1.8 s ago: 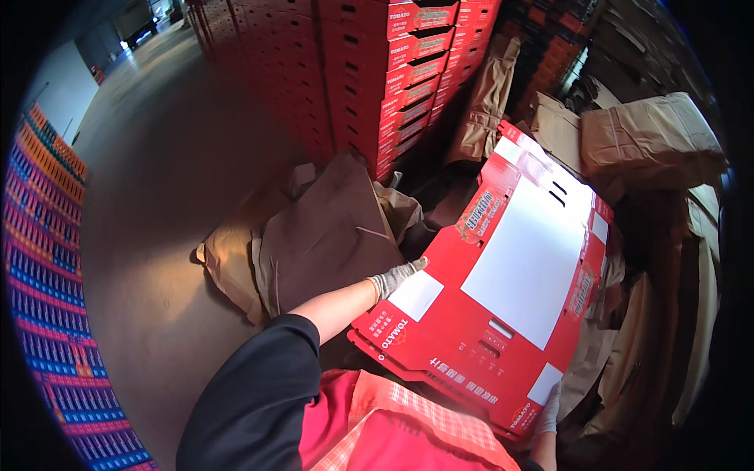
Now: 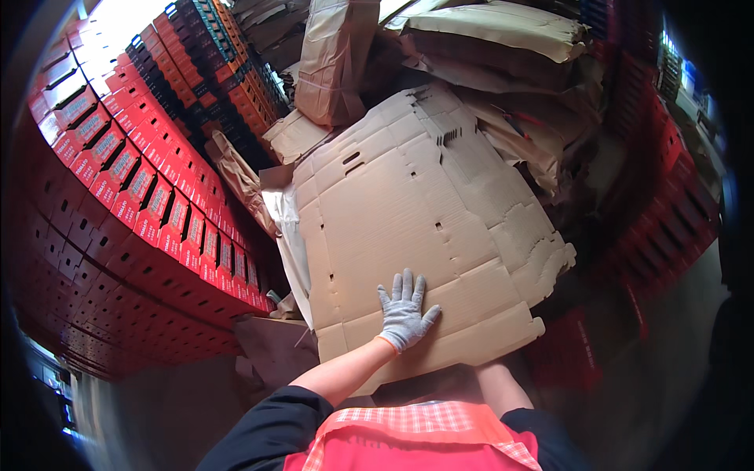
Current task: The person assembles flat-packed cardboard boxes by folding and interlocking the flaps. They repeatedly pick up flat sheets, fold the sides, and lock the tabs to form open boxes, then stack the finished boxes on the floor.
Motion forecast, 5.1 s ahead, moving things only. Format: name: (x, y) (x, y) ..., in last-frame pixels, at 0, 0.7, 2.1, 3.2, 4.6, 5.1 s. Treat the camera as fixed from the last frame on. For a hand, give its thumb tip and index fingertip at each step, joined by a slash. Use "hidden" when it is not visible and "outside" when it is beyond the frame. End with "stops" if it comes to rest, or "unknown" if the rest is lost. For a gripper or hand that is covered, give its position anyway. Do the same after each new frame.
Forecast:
stack of flat cardboard box blanks: (412, 235) (378, 222) (357, 213) (328, 147) stops
red cardboard tomato box: hidden hidden hidden (388, 244) (403, 264) (390, 225)
left hand: (436, 310)/(417, 276) (331, 299)/(327, 294) (318, 276)/(332, 283) (295, 277)/(306, 274) (402, 373)/(403, 365) (340, 279)/(330, 272)
right hand: (466, 315)/(457, 316) (500, 177)/(517, 168) (484, 217)/(484, 219) (474, 208)/(482, 193) (511, 323)/(498, 316) (452, 208)/(448, 199)

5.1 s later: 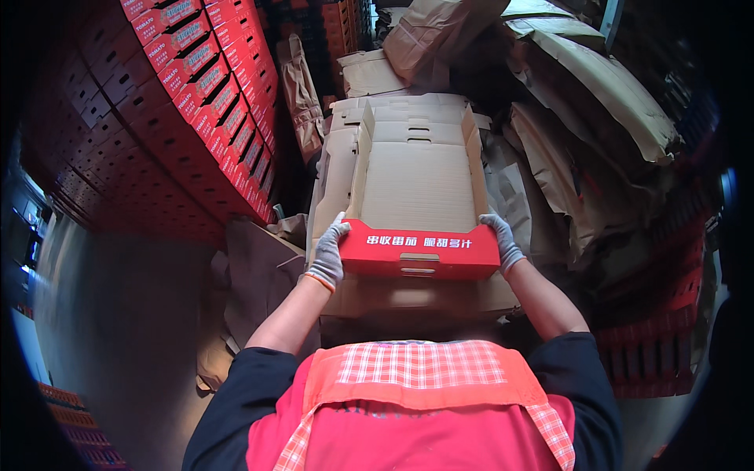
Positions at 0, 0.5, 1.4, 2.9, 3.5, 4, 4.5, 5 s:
red cardboard tomato box: (417, 200) (395, 181) (363, 190) (457, 155) (445, 161) (384, 157) (439, 225) (426, 252)
left hand: (347, 226)/(340, 214) (439, 285)/(441, 286) (458, 224)/(433, 159) (525, 251)/(465, 150) (505, 259)/(455, 176) (441, 318)/(451, 267) (361, 275)/(379, 255) (351, 361)/(379, 338)
right hand: (480, 216)/(481, 204) (448, 190)/(433, 132) (467, 136)/(486, 143) (484, 192)/(496, 162) (401, 124)/(398, 105) (464, 172)/(465, 164) (487, 302)/(473, 267) (497, 349)/(484, 327)

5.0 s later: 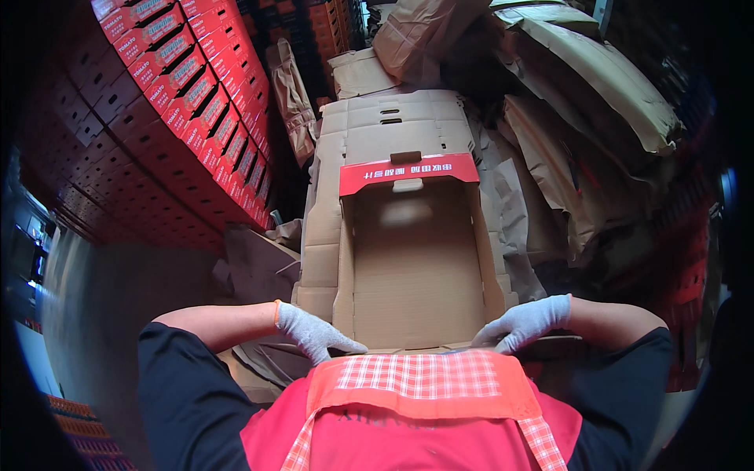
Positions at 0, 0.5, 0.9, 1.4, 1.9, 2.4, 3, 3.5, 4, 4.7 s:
red cardboard tomato box: (415, 259) (422, 214) (462, 164) (366, 213) (378, 206) (384, 209) (479, 184) (480, 164) (447, 152) (413, 239)
left hand: (343, 370)/(372, 345) (345, 240)/(344, 226) (398, 260)/(410, 256) (460, 258)/(424, 175) (474, 237)/(433, 169) (362, 157)/(365, 120) (477, 283)/(473, 192) (536, 270)/(467, 169) (481, 276)/(437, 188) (329, 302)/(326, 273)
right hand: (489, 357)/(478, 332) (484, 243)/(493, 218) (523, 172)/(506, 123) (436, 137)/(440, 113) (463, 137)/(479, 144) (413, 185)/(394, 135) (489, 208)/(481, 207) (488, 197)/(506, 186) (363, 188)/(355, 174) (410, 328)/(411, 287)

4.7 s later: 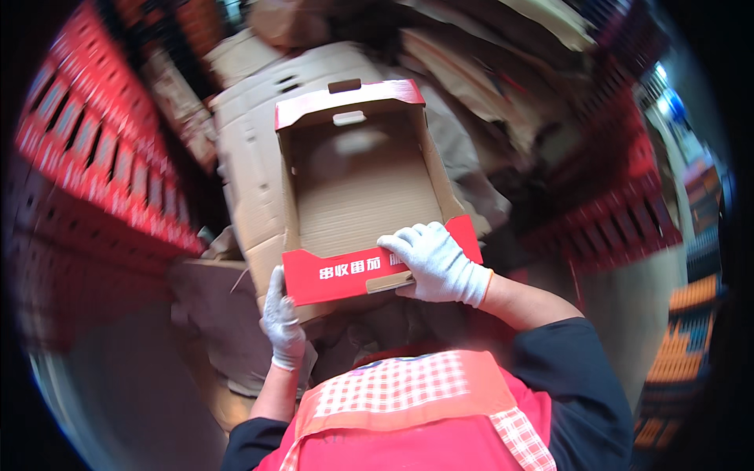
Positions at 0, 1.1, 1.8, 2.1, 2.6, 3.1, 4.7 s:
red cardboard tomato box: (368, 194) (570, 285) (581, 286) stops
red cardboard tomato box: hidden hidden (353, 154) (324, 163) (349, 186) (343, 184) (325, 158)
left hand: (307, 300)/(287, 270) (504, 336)/(503, 331) (266, 227)/(230, 216) (235, 214)/(238, 212) (259, 223)/(257, 212) (257, 270)/(256, 241) (405, 242)/(419, 239)
right hand: (401, 288)/(386, 245) (519, 322)/(538, 308) (436, 183)/(444, 162) (399, 171)/(428, 152) (431, 156)/(425, 155) (439, 157)/(423, 147) (420, 158)/(347, 106)

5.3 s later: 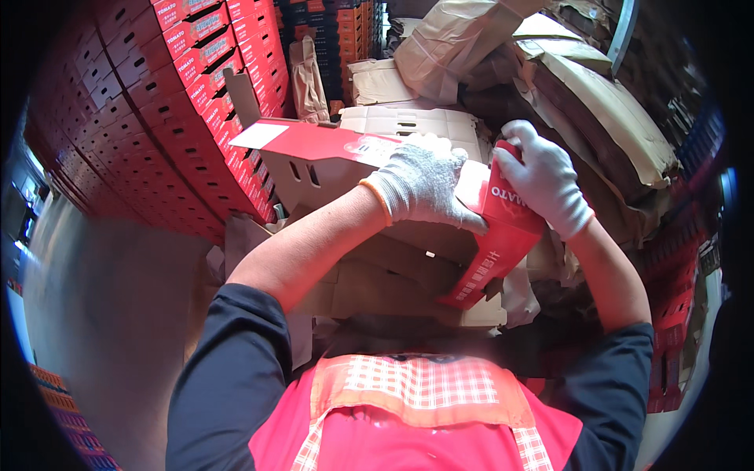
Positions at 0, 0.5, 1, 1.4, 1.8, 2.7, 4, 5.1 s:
red cardboard tomato box: (395, 200) (388, 215) (418, 191) (445, 186) (517, 188) (427, 182) (446, 231) (443, 189)
left hand: (476, 235)/(451, 174) (491, 264)/(468, 186) (338, 289)/(341, 243) (446, 323)/(465, 243) (476, 325)/(502, 260) (403, 270)/(391, 221) (361, 280)/(365, 261) (425, 289)/(435, 289)
right hand: (495, 152)/(505, 140) (469, 165)/(476, 173) (486, 174)/(483, 149) (469, 232)/(476, 236) (498, 249)/(507, 215) (399, 122)/(409, 104) (475, 275)/(480, 252) (506, 213)/(489, 155)

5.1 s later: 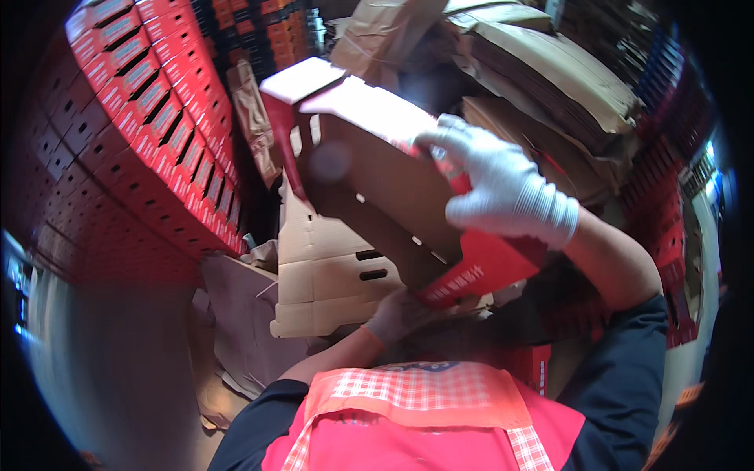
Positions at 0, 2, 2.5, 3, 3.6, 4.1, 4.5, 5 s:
red cardboard tomato box: (395, 188) (376, 204) (424, 176) (394, 186) (352, 227) (600, 347) (589, 373) (586, 370)
left hand: (403, 289)/(413, 287) (389, 322)/(378, 240) (512, 280)/(455, 193) (481, 293)/(447, 229) (366, 319)/(365, 286) (474, 413)/(499, 410) (508, 405)/(521, 400) (480, 423)/(503, 413)
right hand: (460, 201)/(429, 145) (438, 249)/(439, 248) (459, 229)/(472, 196) (364, 231)/(358, 218) (371, 293)/(365, 256) (531, 402)/(570, 377) (539, 400)/(568, 388) (535, 397)/(562, 381)

